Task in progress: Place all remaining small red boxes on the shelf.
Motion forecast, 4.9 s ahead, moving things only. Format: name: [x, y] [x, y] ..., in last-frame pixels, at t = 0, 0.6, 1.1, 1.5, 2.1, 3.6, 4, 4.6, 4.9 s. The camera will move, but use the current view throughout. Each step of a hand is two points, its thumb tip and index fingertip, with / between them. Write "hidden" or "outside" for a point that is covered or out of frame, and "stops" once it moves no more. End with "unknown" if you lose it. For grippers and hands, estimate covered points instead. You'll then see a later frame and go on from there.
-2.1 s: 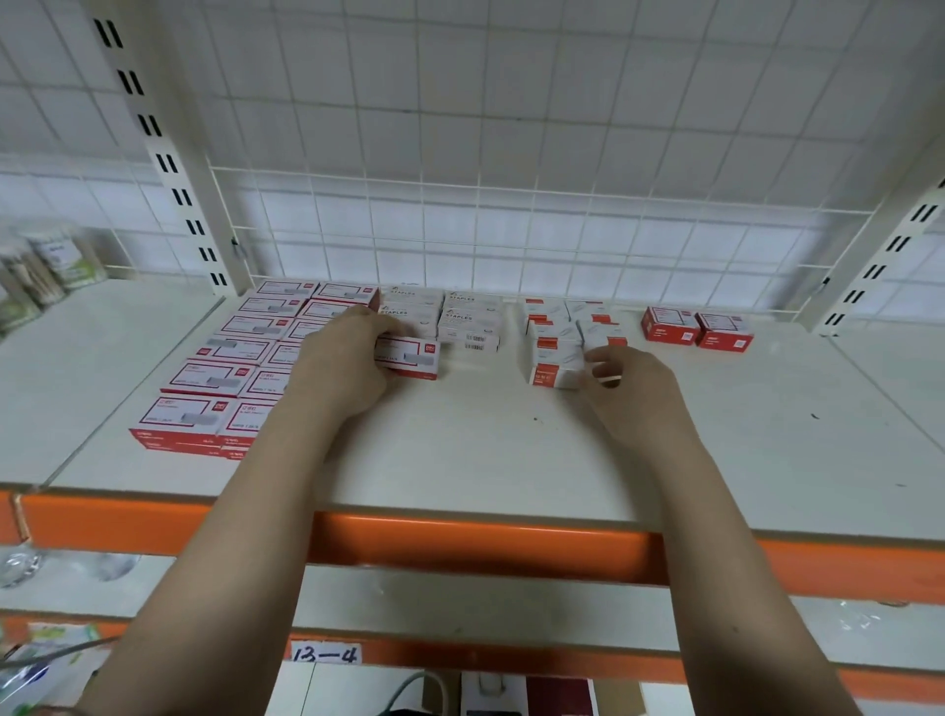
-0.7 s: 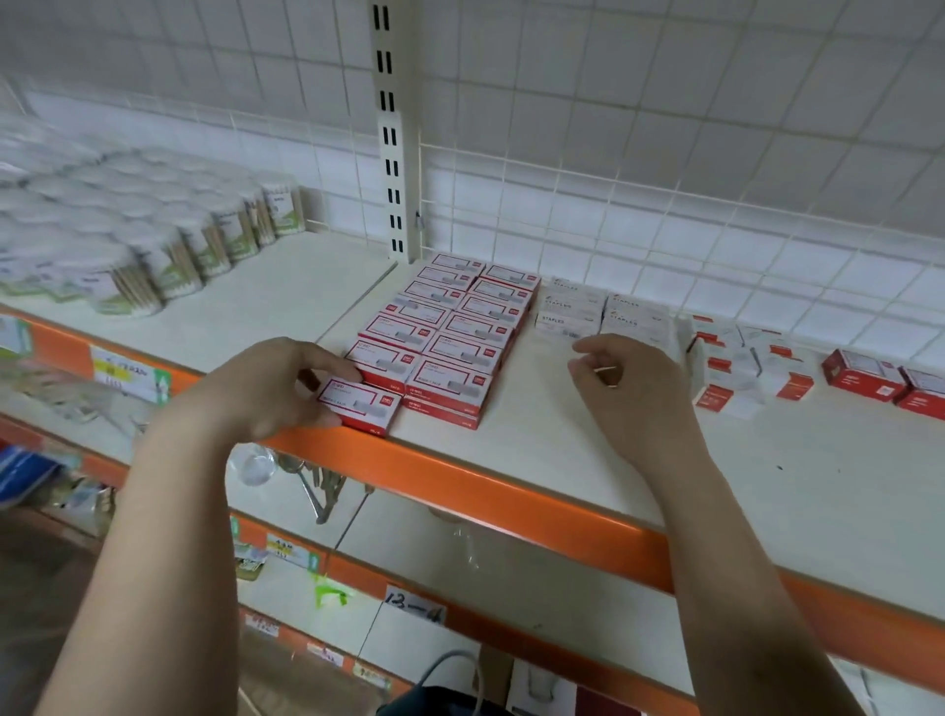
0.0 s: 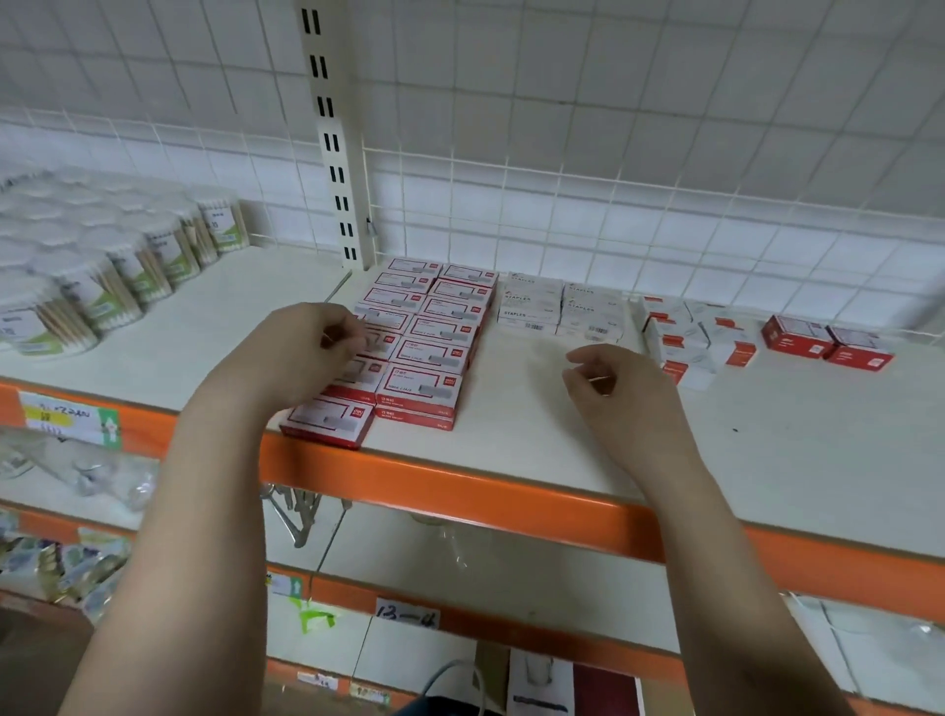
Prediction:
left hand: [364, 334]/[372, 343] [707, 355]/[722, 376] outside outside outside outside outside outside outside/[799, 630]
right hand: [571, 367]/[563, 352] [942, 520]/[926, 484] outside outside outside outside outside outside outside

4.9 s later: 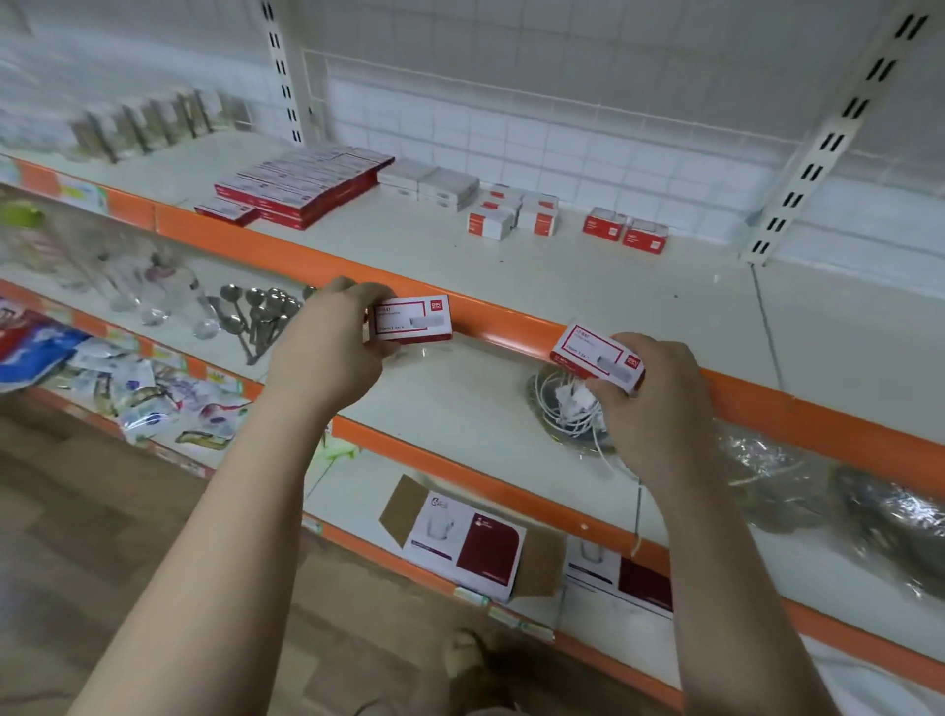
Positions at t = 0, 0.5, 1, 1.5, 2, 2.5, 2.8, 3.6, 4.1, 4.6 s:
red and white staple box: [411, 319] [244, 190] [207, 157] [225, 152] [222, 157] [218, 191] [217, 198] [222, 208] hidden hidden
red and white staple box: [598, 357] [421, 236] [297, 219] [284, 229] [271, 225] [278, 230] [280, 230] [283, 231] [283, 231] hidden
left hand: [386, 333]/[393, 290] [226, 215]/[228, 174] [196, 176]/[199, 144] [220, 166]/[228, 136] [215, 172]/[227, 144] [205, 199]/[227, 170] [205, 204]/[222, 175] [265, 176]/[287, 169] [486, 264]/[504, 260] [824, 395]/[843, 397]
right hand: [591, 373]/[614, 329] [409, 242]/[430, 209] [279, 225]/[295, 195] [267, 227]/[289, 200] [268, 216]/[281, 212] [285, 206]/[291, 212] [284, 209]/[289, 214] [328, 236]/[360, 224] [587, 379]/[642, 358] outside

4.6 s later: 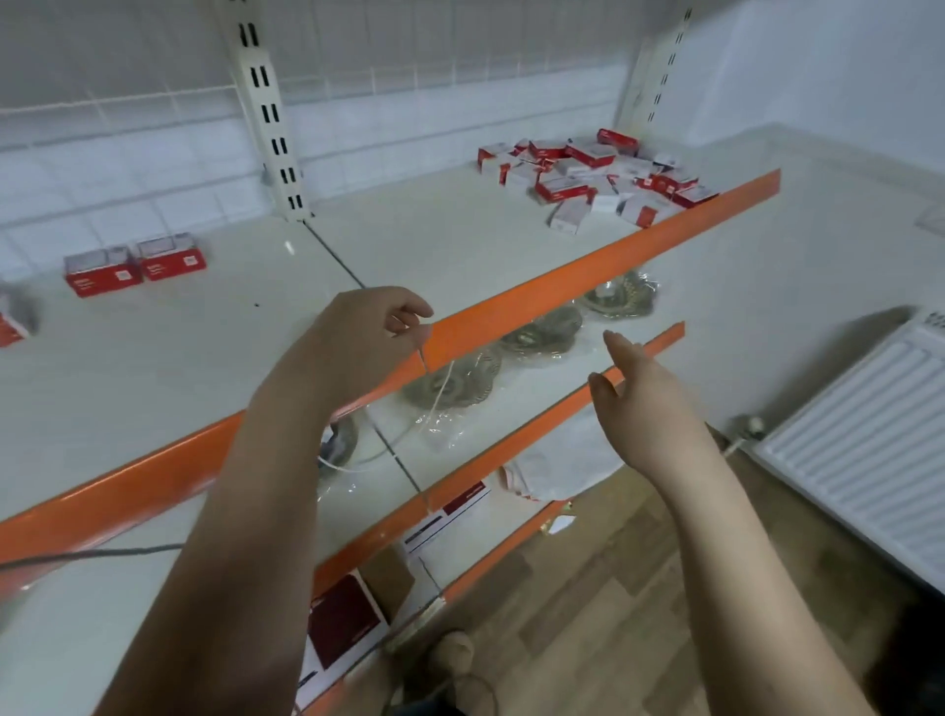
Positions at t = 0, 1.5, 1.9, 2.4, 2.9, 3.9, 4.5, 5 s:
red and white staple box: [563, 188] [584, 169] [585, 170] [552, 178] [387, 281] hidden hidden hidden
red and white staple box: [591, 154] [600, 140] [626, 133] [586, 158] [458, 235] outside outside outside
left hand: [426, 326]/[437, 316] [566, 180]/[541, 164] [561, 185]/[552, 177] [517, 206]/[500, 189] [347, 318]/[315, 285] unknown
right hand: [601, 364]/[607, 316] [605, 147]/[613, 159] [643, 124]/[652, 143] [601, 148]/[590, 152] [473, 215]/[462, 226] outside outside outside

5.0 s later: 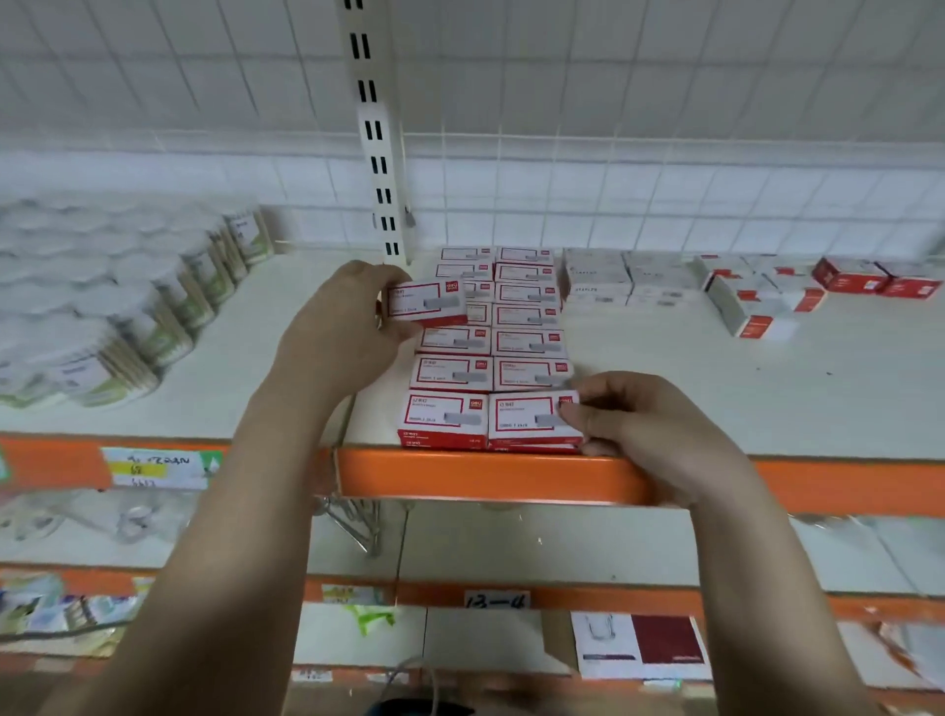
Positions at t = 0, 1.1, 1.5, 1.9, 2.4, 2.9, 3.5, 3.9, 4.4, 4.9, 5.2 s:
red and white staple box: [427, 303] [451, 232] [467, 232] [466, 244] stops
left hand: [416, 318]/[412, 278] [443, 245]/[441, 223] [460, 245]/[459, 226] [456, 252]/[451, 224] [459, 247]/[452, 222] [445, 244]/[452, 251] [533, 287]/[554, 285] [829, 349]/[833, 341] outside outside outside
right hand: [555, 407]/[555, 402] [573, 317]/[581, 331] [565, 309]/[574, 319] [559, 312]/[570, 320] [559, 316]/[570, 322] [588, 331]/[585, 335] [762, 440]/[748, 405] outside outside outside outside

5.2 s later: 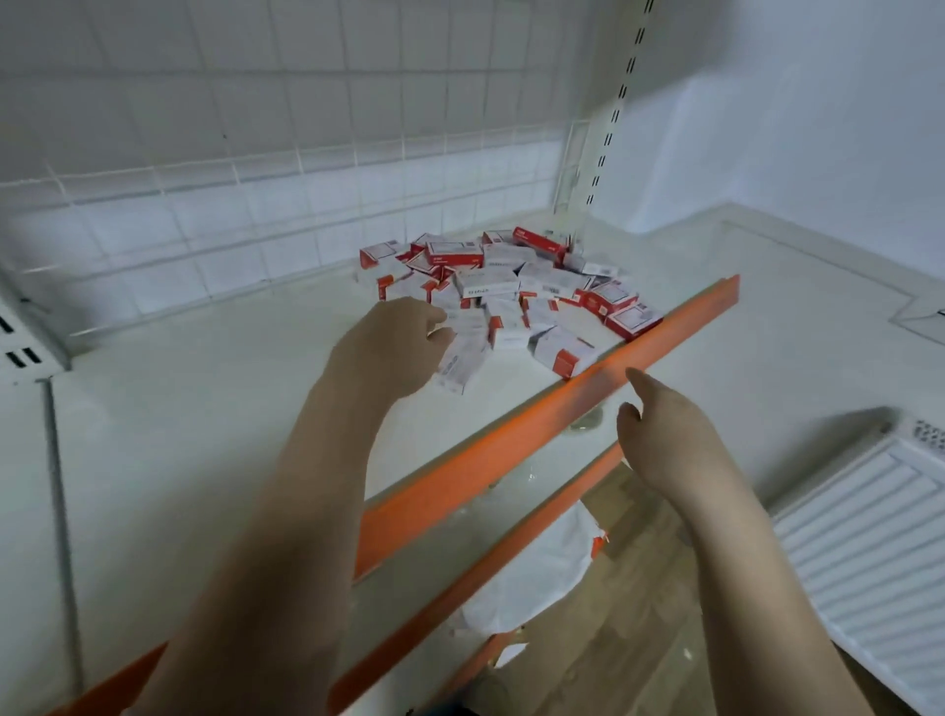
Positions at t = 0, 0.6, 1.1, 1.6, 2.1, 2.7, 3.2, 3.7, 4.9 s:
white staples box: [462, 362] [469, 352] [454, 358] [370, 383] outside hidden hidden hidden hidden
white staples box: [554, 281] [554, 281] [546, 277] [483, 294] [126, 507] outside outside hidden hidden
left hand: [443, 323]/[436, 325] [499, 375]/[451, 353] [464, 374]/[429, 374] [376, 405]/[338, 384] outside unknown
right hand: [639, 400]/[630, 362] [577, 288]/[571, 283] [552, 295]/[550, 271] [497, 315]/[485, 271] [131, 559]/[164, 505] outside unknown

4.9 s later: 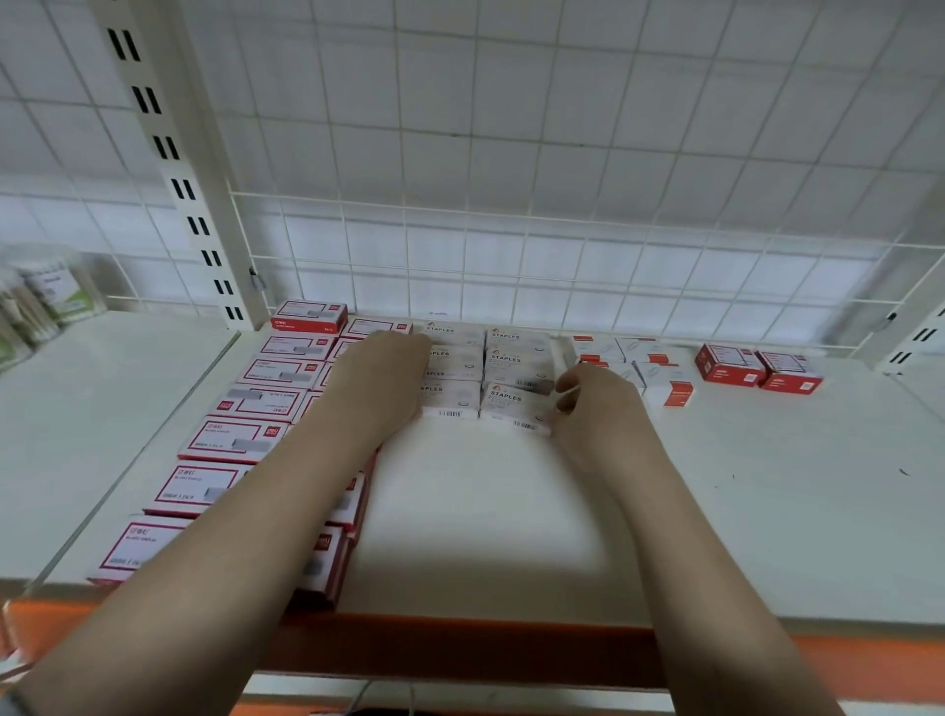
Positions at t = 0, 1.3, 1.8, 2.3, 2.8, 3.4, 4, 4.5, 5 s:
white staples box: [450, 397] hidden [480, 427] hidden hidden hidden hidden hidden hidden
left hand: [406, 389]/[414, 365] [476, 388]/[480, 390] [807, 471]/[791, 458] outside outside outside outside outside outside
right hand: [569, 408]/[555, 383] [691, 512]/[694, 459] outside outside outside outside outside outside outside

